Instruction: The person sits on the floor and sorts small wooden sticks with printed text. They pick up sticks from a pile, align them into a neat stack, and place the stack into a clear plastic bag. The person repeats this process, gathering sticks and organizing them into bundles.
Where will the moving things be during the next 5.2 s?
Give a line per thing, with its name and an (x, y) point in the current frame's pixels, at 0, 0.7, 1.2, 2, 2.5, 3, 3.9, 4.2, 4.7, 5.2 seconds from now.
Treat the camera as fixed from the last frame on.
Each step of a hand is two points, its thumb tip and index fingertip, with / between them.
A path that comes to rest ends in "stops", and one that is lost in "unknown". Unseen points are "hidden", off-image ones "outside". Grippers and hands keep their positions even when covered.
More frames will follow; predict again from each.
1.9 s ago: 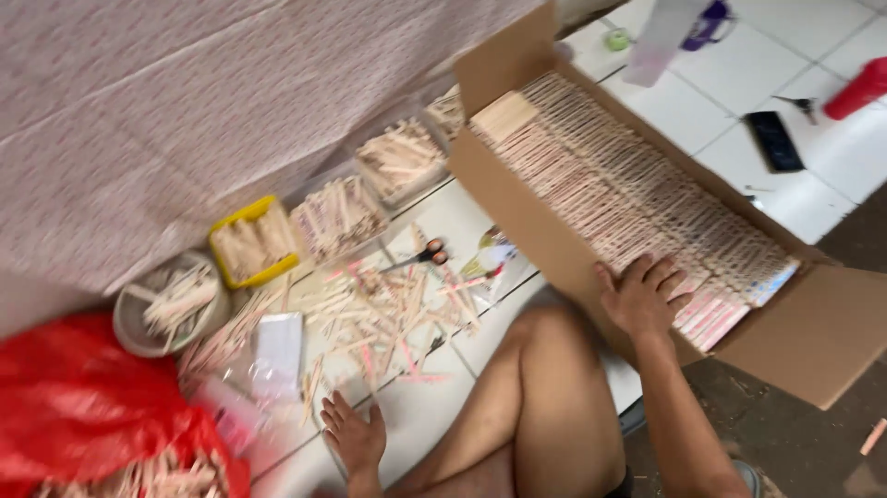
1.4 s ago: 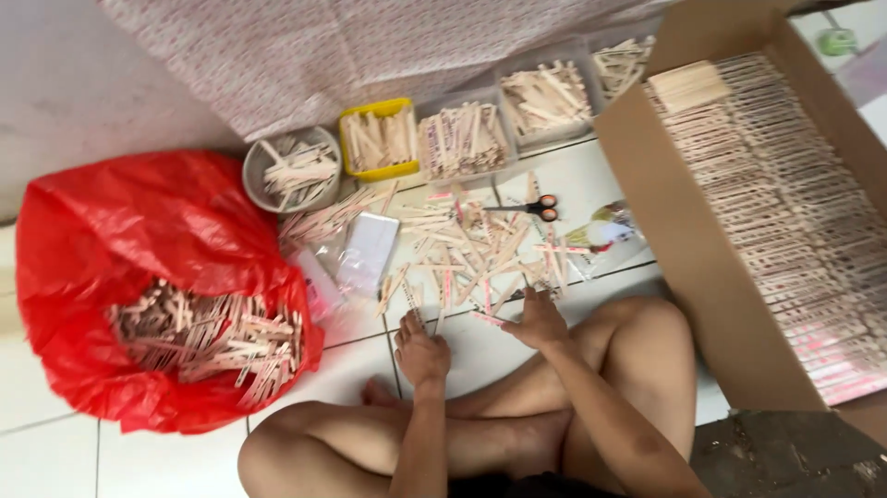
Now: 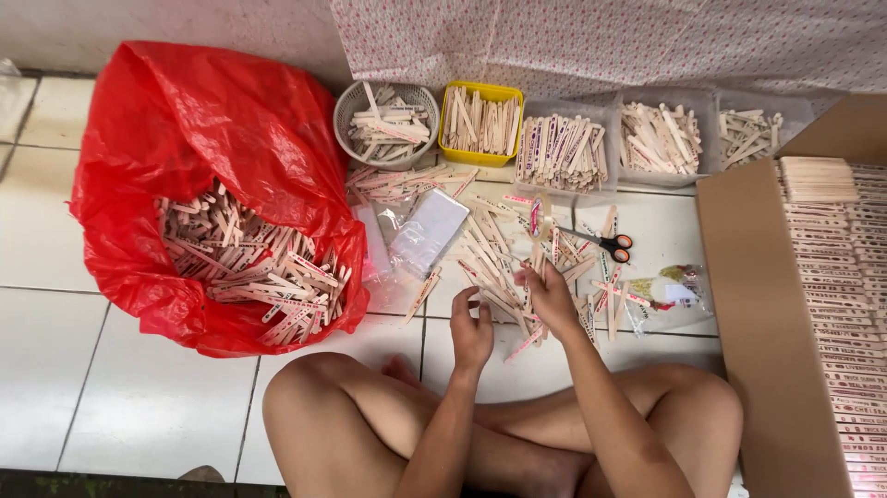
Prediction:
bundle of printed wooden sticks: (538, 271) (569, 322) (516, 378) (518, 375) (549, 347) (517, 367) (523, 357) (513, 354) (513, 361) (530, 348)
left hand: (484, 307)/(478, 288) (510, 359)/(520, 347) (509, 368)/(504, 332) (508, 360)/(500, 334) (498, 350)/(491, 325) (505, 354)/(494, 323) (451, 333)/(441, 312) (494, 343)/(489, 320) (495, 346)/(490, 322) (530, 373)/(527, 359)
right hand: (530, 269)/(521, 270) (569, 296)/(559, 295) (512, 382)/(507, 387) (515, 367)/(514, 359) (558, 347)/(561, 334) (511, 376)/(511, 361) (518, 375)/(522, 361) (517, 369)/(519, 357) (515, 370)/(516, 359) (526, 358)/(529, 350)

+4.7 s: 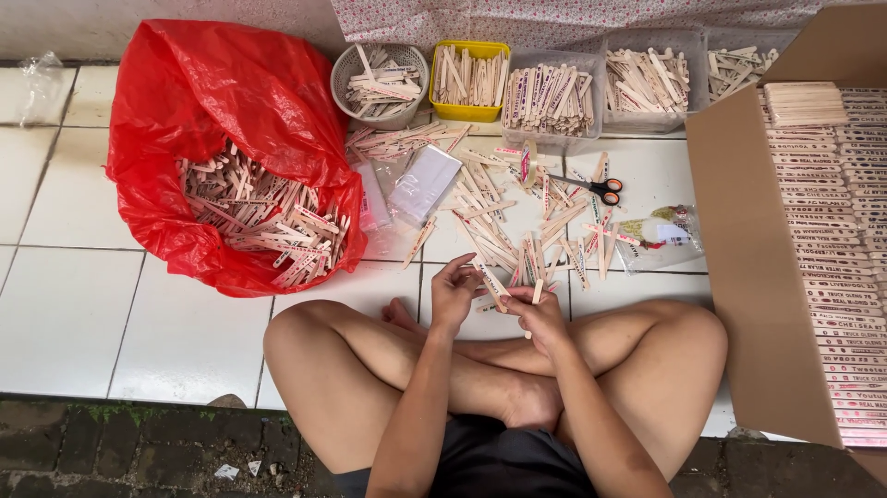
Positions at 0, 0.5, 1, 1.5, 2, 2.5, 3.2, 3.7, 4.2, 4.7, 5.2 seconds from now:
bundle of printed wooden sticks: (499, 290) (516, 279) (499, 289) (502, 293) (501, 295) (494, 294) (500, 298) (500, 300) (517, 299) (519, 287) (521, 281)
left hand: (481, 275)/(476, 255) (515, 301)/(514, 290) (488, 274)/(471, 248) (495, 283)/(489, 262) (498, 286)/(489, 263) (486, 281)/(482, 258) (498, 290)/(493, 268) (500, 291)/(495, 271) (503, 280)/(495, 271) (465, 268)/(464, 271) (514, 305)/(515, 304)
right hand: (502, 299)/(503, 291) (512, 289)/(516, 283) (500, 298)/(505, 290) (504, 292)/(503, 290) (496, 301)/(498, 288) (517, 290)/(512, 278) (504, 300)/(502, 289) (506, 296)/(508, 284) (503, 304)/(512, 294) (509, 285)/(516, 279) (511, 286)/(517, 280)

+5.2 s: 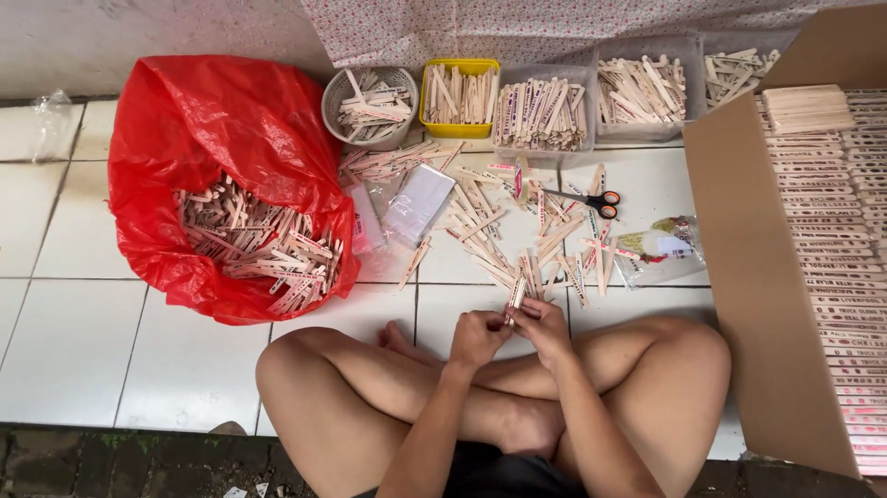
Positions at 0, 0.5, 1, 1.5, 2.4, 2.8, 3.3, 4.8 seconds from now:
bundle of printed wooden sticks: (514, 302) (613, 276) (628, 257) (522, 292) (507, 319) (510, 325) (506, 326) (533, 295)
left hand: (507, 328)/(508, 326) (543, 302)/(542, 299) (560, 258)/(557, 257) (514, 306)/(523, 301) (506, 322)/(509, 313) (504, 326)/(505, 319) (501, 329)/(496, 297) (496, 281)/(497, 260)
right hand: (504, 307)/(512, 299) (600, 276)/(611, 266) (619, 252)/(625, 248) (520, 286)/(527, 277) (506, 328)/(505, 314) (507, 328)/(503, 317) (501, 334)/(493, 329) (522, 298)/(526, 287)

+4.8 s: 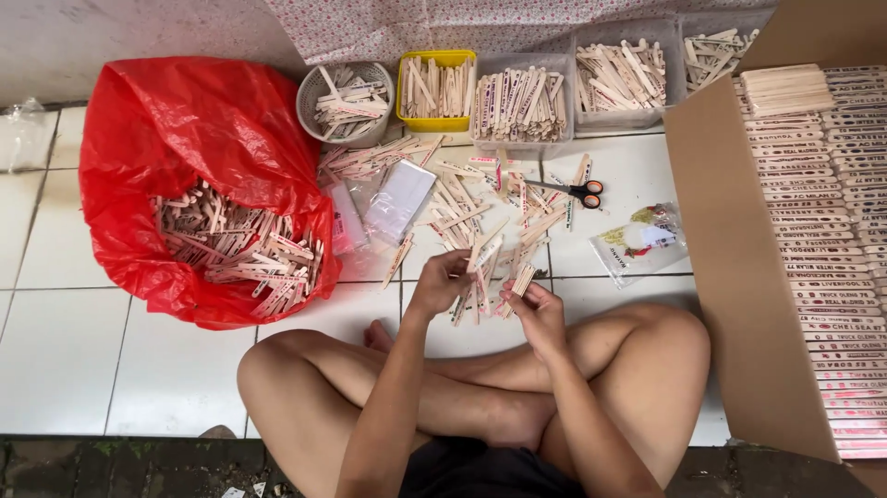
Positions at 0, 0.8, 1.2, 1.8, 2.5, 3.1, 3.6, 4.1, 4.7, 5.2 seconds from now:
bundle of printed wooden sticks: (516, 290) (486, 334) (493, 320) (498, 312) (495, 322) (508, 304) (505, 306) (509, 307) (508, 305) (486, 321)
left hand: (477, 278)/(478, 256) (479, 309)/(473, 294) (461, 299)/(457, 290) (488, 327)/(496, 313) (477, 313)/(466, 292) (463, 301)/(462, 295) (490, 320)/(494, 303) (495, 346)/(494, 307) (493, 341)/(496, 312) (484, 321)/(481, 288)
right hand: (504, 294)/(509, 282) (476, 338)/(475, 329) (480, 325)/(481, 313) (486, 314)/(491, 302) (480, 329)/(481, 327) (490, 301)/(497, 294) (490, 304)/(497, 301) (494, 300)/(502, 300) (491, 302)/(499, 302) (474, 327)/(470, 324)

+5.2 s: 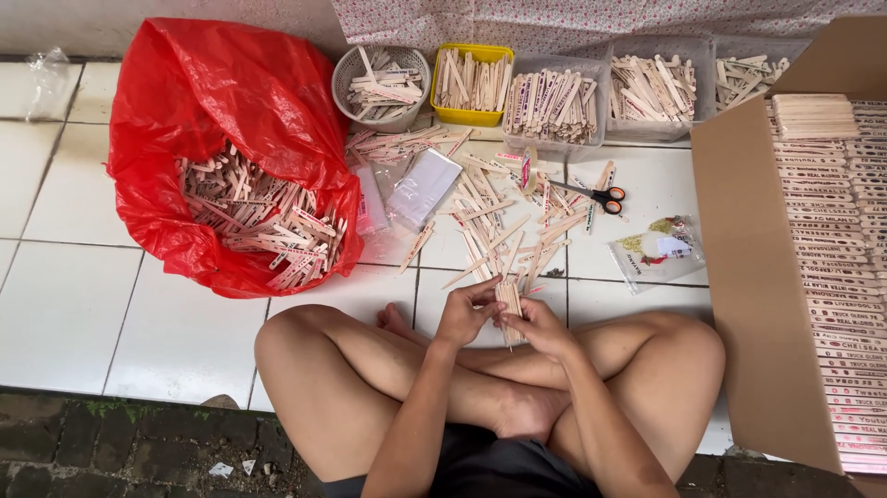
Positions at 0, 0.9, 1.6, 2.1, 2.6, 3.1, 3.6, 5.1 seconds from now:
left hand: (505, 311)/(505, 278) (519, 281)/(505, 299) (473, 232)/(467, 226) (504, 292)/(496, 274) (507, 305)/(500, 281) (500, 310)/(496, 278) (497, 310)/(500, 286) (497, 312)/(498, 292)
right hand: (497, 314)/(493, 311) (493, 326)/(487, 319) (505, 292)/(500, 300) (499, 298)/(499, 305) (498, 316)/(499, 321) stops

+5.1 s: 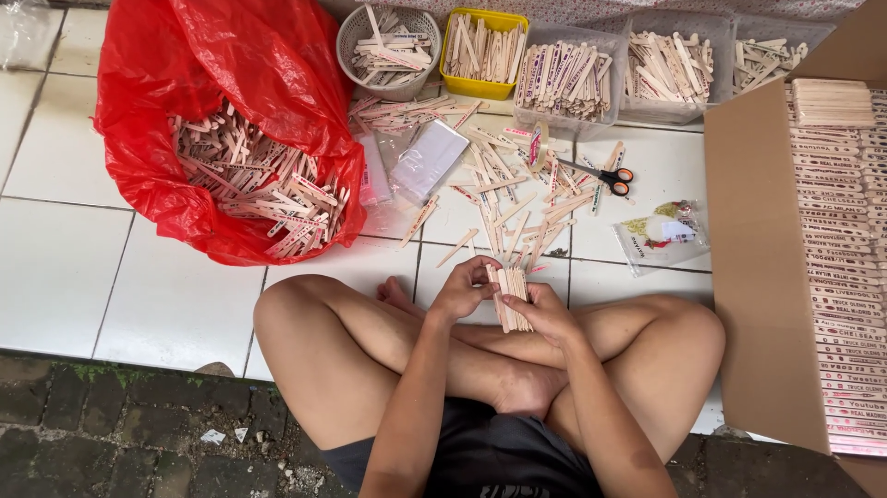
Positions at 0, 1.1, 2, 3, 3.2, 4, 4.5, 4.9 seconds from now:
left hand: (500, 288)/(501, 269) (503, 289)/(501, 269) (497, 283)/(498, 263) (499, 277)/(495, 255) (497, 274)/(495, 251) (495, 276)/(494, 260) (503, 273)/(505, 257) (512, 286)/(510, 256)
right hand: (500, 295)/(501, 299) (502, 284)/(508, 296) (504, 277)/(508, 286) (504, 278)/(512, 291) (503, 281)/(512, 294) (497, 287)/(507, 299) (495, 291)/(497, 299) (498, 294)/(495, 294)

